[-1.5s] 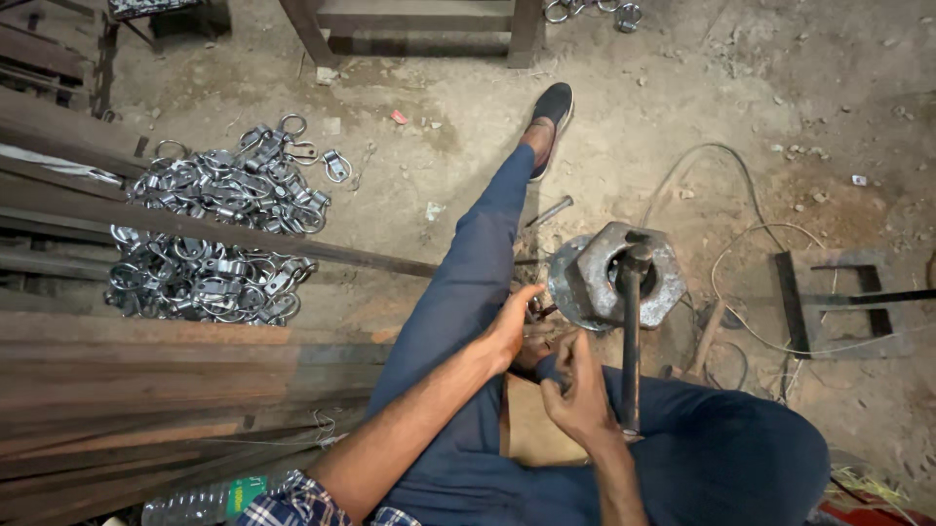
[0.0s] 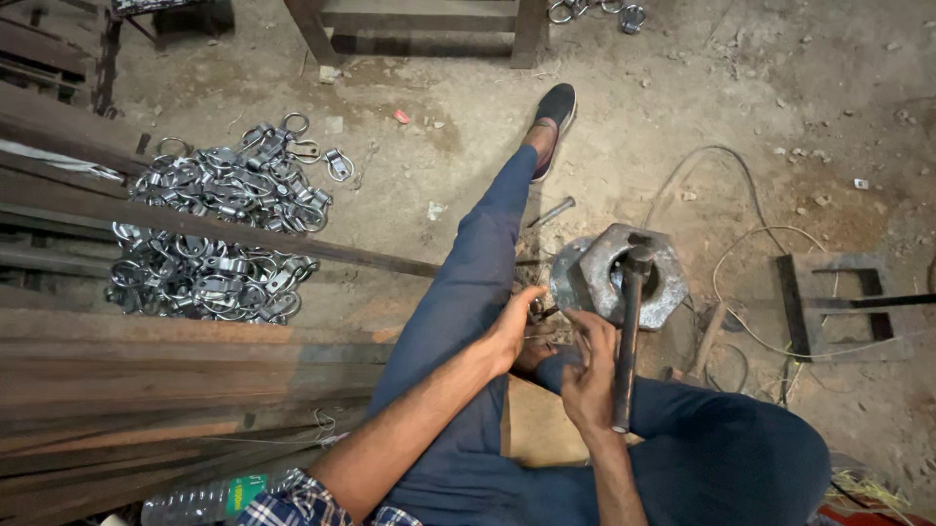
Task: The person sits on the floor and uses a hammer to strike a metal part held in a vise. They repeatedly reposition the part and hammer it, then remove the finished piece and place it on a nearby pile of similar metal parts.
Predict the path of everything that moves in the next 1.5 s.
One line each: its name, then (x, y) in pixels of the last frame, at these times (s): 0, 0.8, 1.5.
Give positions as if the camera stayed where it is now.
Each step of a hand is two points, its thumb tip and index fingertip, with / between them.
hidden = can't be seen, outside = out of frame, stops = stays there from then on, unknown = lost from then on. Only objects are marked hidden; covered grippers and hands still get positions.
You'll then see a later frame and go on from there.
right hand: (572, 370)/(567, 313) (565, 357)/(564, 322) (556, 354)/(553, 330)

